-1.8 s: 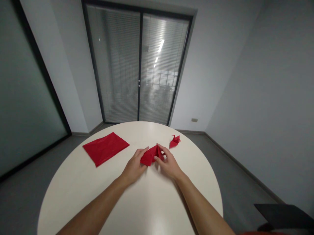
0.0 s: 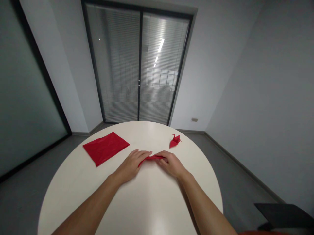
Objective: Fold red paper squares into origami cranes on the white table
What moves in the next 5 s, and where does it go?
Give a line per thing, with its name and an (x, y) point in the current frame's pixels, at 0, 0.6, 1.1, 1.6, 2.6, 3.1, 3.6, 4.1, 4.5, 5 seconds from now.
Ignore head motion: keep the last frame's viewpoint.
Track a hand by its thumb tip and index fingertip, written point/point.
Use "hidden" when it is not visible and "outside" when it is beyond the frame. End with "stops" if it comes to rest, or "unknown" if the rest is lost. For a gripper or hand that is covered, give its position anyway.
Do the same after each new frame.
left hand: (144, 162)/(153, 153) (147, 165)/(152, 159) (139, 160)/(145, 162) (145, 167)/(149, 164) (146, 167)/(149, 160) (145, 164)/(145, 155) (147, 167)/(148, 157) (147, 166)/(146, 156) (148, 167)/(148, 158) (148, 170)/(147, 155)
right hand: (160, 160)/(154, 156) (159, 160)/(156, 160) (159, 166)/(153, 164) (157, 168)/(151, 164) (152, 164)/(156, 154) (148, 168)/(150, 156) (148, 168)/(149, 156) (150, 165)/(152, 153) (153, 164)/(155, 155) (155, 165)/(155, 159)

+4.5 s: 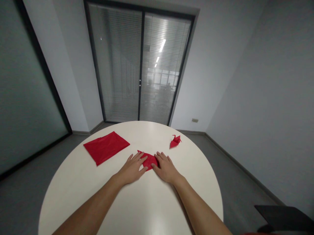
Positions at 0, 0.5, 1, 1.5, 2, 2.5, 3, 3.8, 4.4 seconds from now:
partly folded red paper square: (150, 160) (152, 162) (153, 162) (155, 155) (150, 157) (150, 158) stops
left hand: (148, 167)/(148, 157) (148, 170)/(147, 154) (146, 169)/(149, 150) (149, 161)/(153, 154) (151, 155)/(151, 150) (150, 154)/(151, 151) (150, 155)/(149, 155) (148, 158)/(147, 152) (146, 157)/(147, 151)
right hand: (153, 164)/(155, 155) (155, 164)/(155, 159) (156, 164)/(155, 152) (156, 154)/(156, 152) (150, 158)/(150, 150) (150, 160)/(151, 150) (150, 159)/(151, 149) (154, 156)/(151, 151) (158, 159)/(153, 151)

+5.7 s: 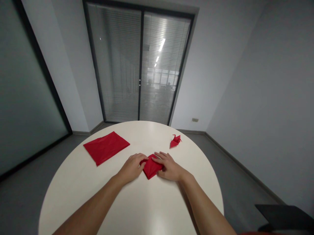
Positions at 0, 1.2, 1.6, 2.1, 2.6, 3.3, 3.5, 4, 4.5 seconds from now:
partly folded red paper square: (152, 166) (152, 165) (153, 166) (150, 161) (148, 160) (150, 161) (150, 163) (152, 162) (152, 161)
left hand: (144, 163)/(149, 161) (150, 173)/(155, 162) (153, 176)/(155, 162) (151, 172)/(152, 159) (145, 165)/(144, 155) (148, 168)/(153, 162) (149, 169)/(154, 168) (150, 174)/(154, 164) (147, 169)/(152, 164)
right hand: (159, 174)/(151, 158) (154, 167)/(153, 155) (155, 172)/(152, 155) (155, 164)/(153, 154) (149, 172)/(147, 159) (152, 165)/(150, 157) (153, 167)/(150, 157) (157, 162)/(152, 156) (155, 170)/(153, 162)

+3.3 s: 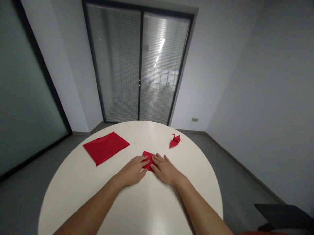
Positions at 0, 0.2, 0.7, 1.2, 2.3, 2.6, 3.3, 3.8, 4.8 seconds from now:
partly folded red paper square: (149, 161) (149, 163) (151, 162) (151, 161) (149, 162) (150, 159) (154, 164) (153, 164) (150, 160)
left hand: (147, 169)/(152, 162) (148, 169)/(153, 168) (149, 175)/(153, 164) (146, 170)/(151, 165) (149, 174)/(152, 164) (146, 162)/(148, 163) (146, 160)/(146, 161) (149, 170)/(155, 164) (144, 164)/(145, 166)
right hand: (151, 165)/(149, 157) (152, 167)/(149, 157) (156, 163)/(152, 156) (154, 170)/(152, 162) (157, 165)/(152, 161) (157, 159)/(154, 158) (156, 156)/(156, 150) (156, 159)/(153, 154) (155, 170)/(151, 160)

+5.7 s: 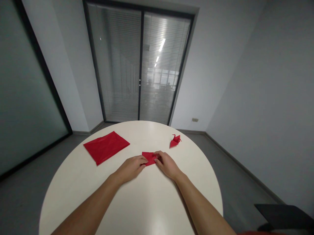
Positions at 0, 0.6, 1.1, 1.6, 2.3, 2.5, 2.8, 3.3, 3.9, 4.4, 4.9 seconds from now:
partly folded red paper square: (150, 159) (150, 159) (149, 159) (151, 157) (151, 160) (152, 161) (152, 163) (150, 164) (155, 167) (154, 167) (151, 165)
left hand: (145, 165)/(150, 165) (141, 165)/(150, 161) (144, 166)/(148, 164) (144, 160)/(146, 161) (143, 154)/(147, 154) (144, 154)/(147, 153) (144, 155)/(146, 158) (146, 156)/(148, 156) (148, 161)/(149, 165) (145, 163)/(146, 165) (143, 162)/(145, 162)
right hand: (156, 160)/(154, 155) (156, 159)/(153, 157) (156, 164)/(151, 162) (155, 160)/(154, 158) (162, 156)/(156, 155) (162, 155)/(155, 154) (155, 156)/(154, 156) (154, 157)/(154, 153) (157, 155)/(157, 154) (157, 157)/(156, 154) (150, 166)/(146, 162)

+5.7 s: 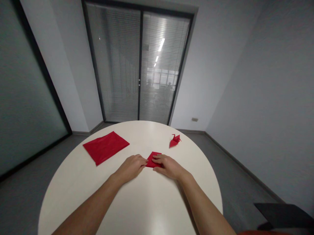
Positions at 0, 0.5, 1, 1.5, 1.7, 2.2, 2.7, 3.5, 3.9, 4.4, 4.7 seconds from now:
left hand: (145, 165)/(150, 167) (145, 165)/(149, 166) (146, 164)/(147, 166) (146, 163)/(150, 162) (146, 163)/(150, 162) (145, 162)/(149, 159) (144, 162)/(149, 156) (147, 164)/(150, 155) (146, 164)/(153, 156) (147, 168)/(152, 161) (149, 173)/(153, 165)
right hand: (154, 169)/(150, 161) (156, 165)/(151, 165) (158, 160)/(153, 157) (157, 158)/(155, 155) (157, 158)/(155, 155) (157, 160)/(155, 157) (157, 165)/(154, 150) (154, 163)/(150, 157) (156, 157)/(155, 159) (156, 159)/(151, 157) (152, 164)/(149, 156)

